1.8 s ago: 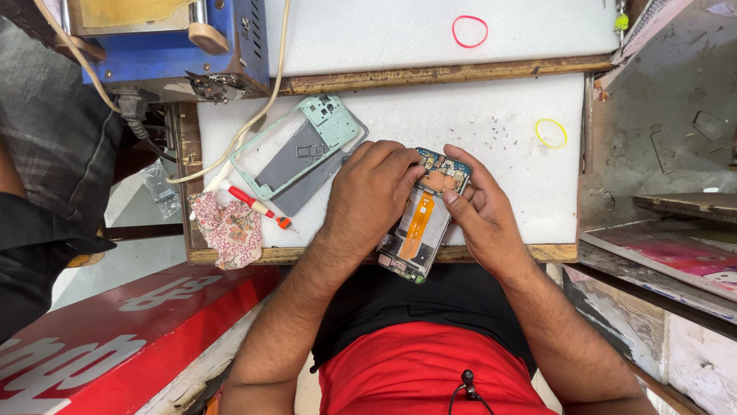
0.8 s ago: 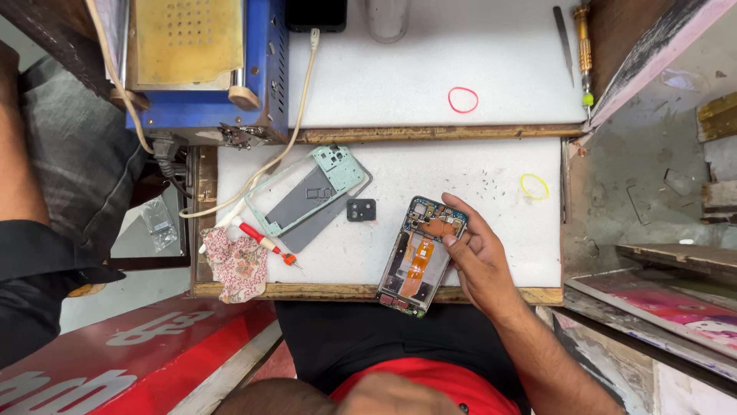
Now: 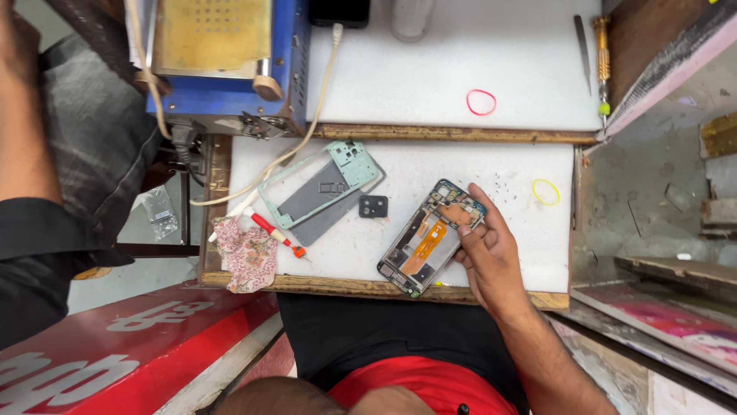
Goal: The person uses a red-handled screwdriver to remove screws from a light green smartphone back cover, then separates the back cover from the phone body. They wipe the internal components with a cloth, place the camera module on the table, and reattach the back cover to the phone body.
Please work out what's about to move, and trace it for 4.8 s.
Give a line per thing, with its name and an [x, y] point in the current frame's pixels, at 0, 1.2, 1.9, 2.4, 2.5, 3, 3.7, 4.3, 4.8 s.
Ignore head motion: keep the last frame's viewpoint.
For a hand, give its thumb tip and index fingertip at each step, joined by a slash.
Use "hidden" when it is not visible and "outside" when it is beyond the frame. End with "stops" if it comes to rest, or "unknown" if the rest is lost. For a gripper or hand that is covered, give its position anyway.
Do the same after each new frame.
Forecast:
pink floral cloth: [246, 254] hidden [419, 289] [435, 265] [434, 265] [422, 269] [417, 264] [410, 276] [413, 275]
tiny black camera module: hidden [451, 227] [442, 236] [433, 238] hidden hidden hidden hidden hidden
left hand: [429, 312]/[435, 286] [270, 230]/[253, 212] [401, 274]/[402, 247] [437, 254]/[429, 240] [435, 256]/[436, 239] [430, 245]/[437, 230] [426, 241]/[430, 230] [424, 250]/[423, 237] [424, 250]/[418, 238]
right hand: [463, 227]/[470, 190] [457, 232]/[450, 221] [444, 243]/[441, 239] [436, 246]/[433, 241] [439, 244]/[433, 239] [427, 246]/[420, 240] stops

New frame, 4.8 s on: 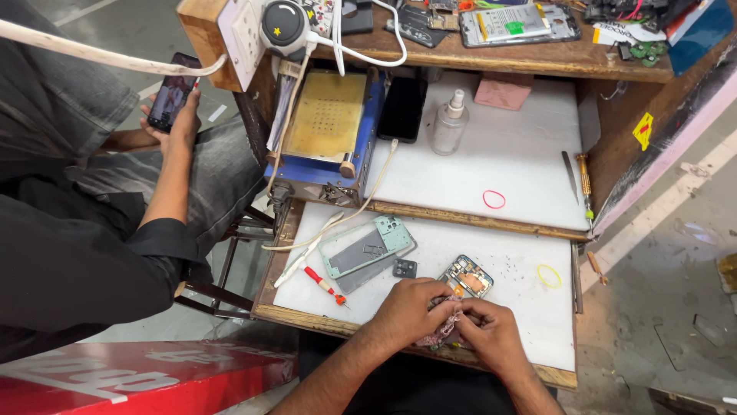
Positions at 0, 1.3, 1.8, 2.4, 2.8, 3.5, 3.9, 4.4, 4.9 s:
pink floral cloth: [443, 323] [332, 256] [332, 256] [332, 256] [332, 256] [323, 271] [452, 320] [448, 327] [444, 331]
clear spray bottle: [449, 126] [464, 123] [496, 109] [496, 109] [496, 109] [496, 109] [496, 109] hidden hidden
left hand: [454, 307]/[449, 297] [469, 149]/[448, 96] [468, 128]/[456, 80] [438, 101]/[434, 100] [337, 218]/[331, 212] [306, 276]/[310, 268] [443, 318]/[443, 310] [454, 311]/[456, 302] [452, 314]/[454, 307]

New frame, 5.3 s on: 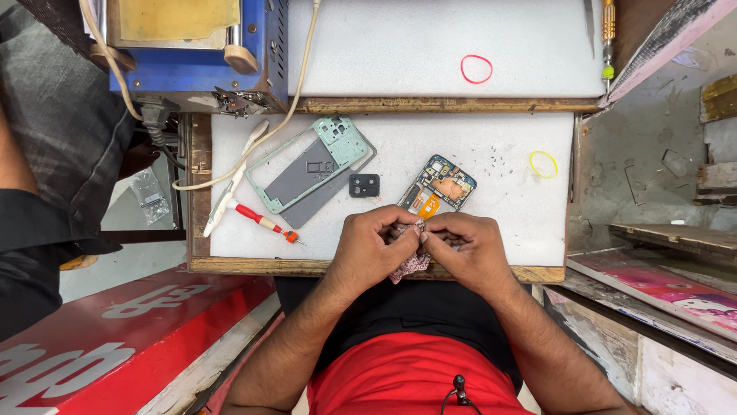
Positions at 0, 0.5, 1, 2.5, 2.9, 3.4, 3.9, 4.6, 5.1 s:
opened phone body with orange flex cable: [428, 207] [428, 207] [428, 207] [433, 218] [423, 225] [421, 225] [421, 226] [424, 225] [424, 217]
pink floral cloth: [410, 255] [398, 217] outside stops
left hand: [416, 232]/[417, 224] [413, 173]/[415, 157] [432, 232]/[424, 210] [420, 168]/[428, 155] [389, 202]/[400, 172] [389, 200]/[404, 178] [384, 201]/[400, 172] [400, 202]/[410, 171] [391, 193]/[407, 163]
right hand: [424, 235]/[422, 225] [425, 235]/[422, 230] [431, 233]/[427, 225] [471, 213]/[471, 198] [455, 222]/[453, 209] [450, 225]/[447, 212] [451, 224]/[451, 204] [451, 222]/[452, 207] [456, 212]/[455, 198]

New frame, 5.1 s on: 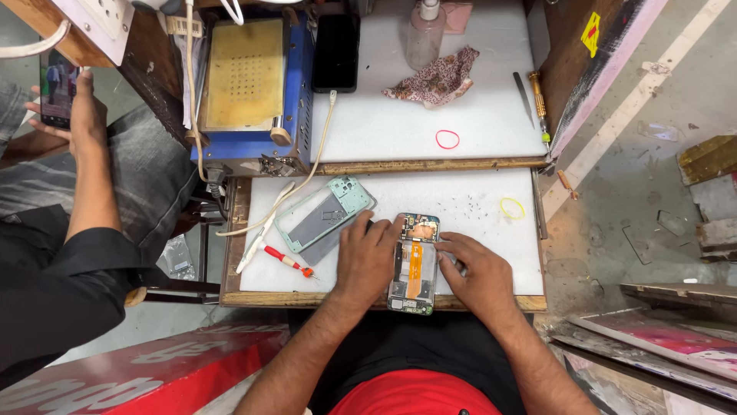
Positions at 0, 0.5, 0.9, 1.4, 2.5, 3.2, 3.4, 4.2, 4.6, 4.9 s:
light green phone back frame: [325, 214] [325, 214] [325, 214] [325, 214] [325, 214] [325, 214] [325, 214] [320, 223] [322, 223] [345, 226]
square camera lens cover: [361, 234] [361, 234] [361, 234] [361, 234] [361, 234] [365, 236] [366, 234] [342, 258] stops
left hand: [387, 243]/[397, 218] [336, 257]/[333, 242] [361, 254]/[349, 233] [382, 251]/[398, 227] [397, 294]/[427, 256] [348, 248]/[358, 229] [353, 244]/[360, 227] [317, 252]/[305, 215] [312, 256]/[301, 220] [315, 256]/[331, 227]
right hand: [442, 258]/[440, 246] [446, 258]/[442, 248] [443, 260]/[440, 250] [447, 259]/[443, 250] [493, 252]/[489, 247] [461, 261]/[458, 253] [458, 259]/[455, 255] [473, 254]/[464, 254] stops

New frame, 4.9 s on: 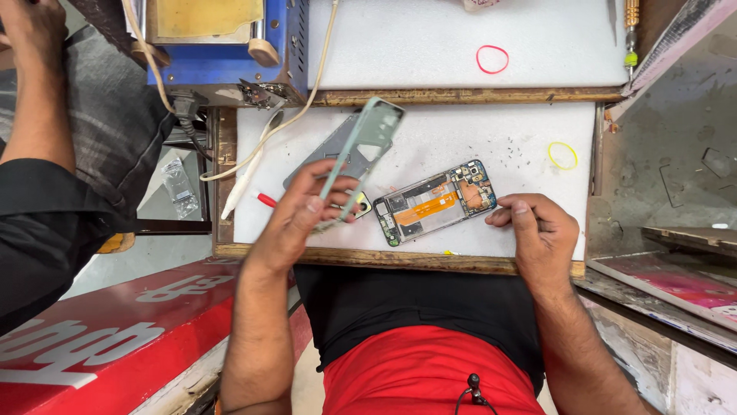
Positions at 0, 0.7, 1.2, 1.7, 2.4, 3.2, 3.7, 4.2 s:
light green phone back frame: [357, 164] [361, 170] [444, 204] [419, 182] [410, 186] [438, 203] [427, 205] [426, 204]
left hand: [320, 201]/[339, 163] [341, 215]/[348, 174] [423, 247]/[420, 195] [406, 235]/[377, 177] [395, 241]/[369, 183] [421, 248]/[406, 194] [419, 243]/[414, 192] [418, 240]/[416, 194]
right hand: [516, 201]/[501, 201] [518, 202]/[503, 203] [545, 199]/[531, 193] [632, 213]/[611, 190] [602, 207]/[571, 214] [555, 249]/[551, 236] [482, 215]/[480, 199] [459, 227]/[461, 203]

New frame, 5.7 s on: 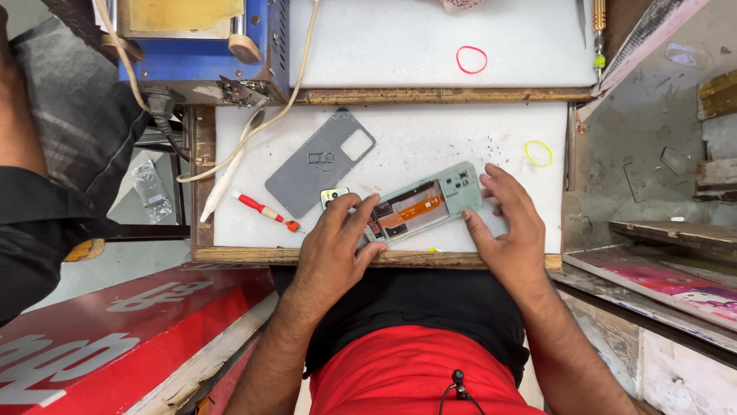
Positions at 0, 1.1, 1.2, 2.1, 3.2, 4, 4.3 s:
opened phone body with orange flex cable: [417, 207] [441, 198] [440, 197] [416, 224] [429, 220] [430, 222] [431, 193]
light green phone back frame: [417, 205] [441, 198] [441, 197] [417, 219] [429, 215] [431, 219] [433, 191]
left hand: [386, 250]/[374, 197] [384, 235]/[381, 244] [383, 232]/[378, 244] [382, 233]/[374, 215] [407, 222]/[403, 210] [418, 227]/[412, 213] [400, 206]/[399, 199]
right hand: [466, 214]/[484, 178] [506, 192]/[482, 190] [506, 192]/[482, 190] [468, 220]/[463, 203] [468, 219]/[466, 200] [465, 222]/[465, 206] [478, 224]/[466, 204]

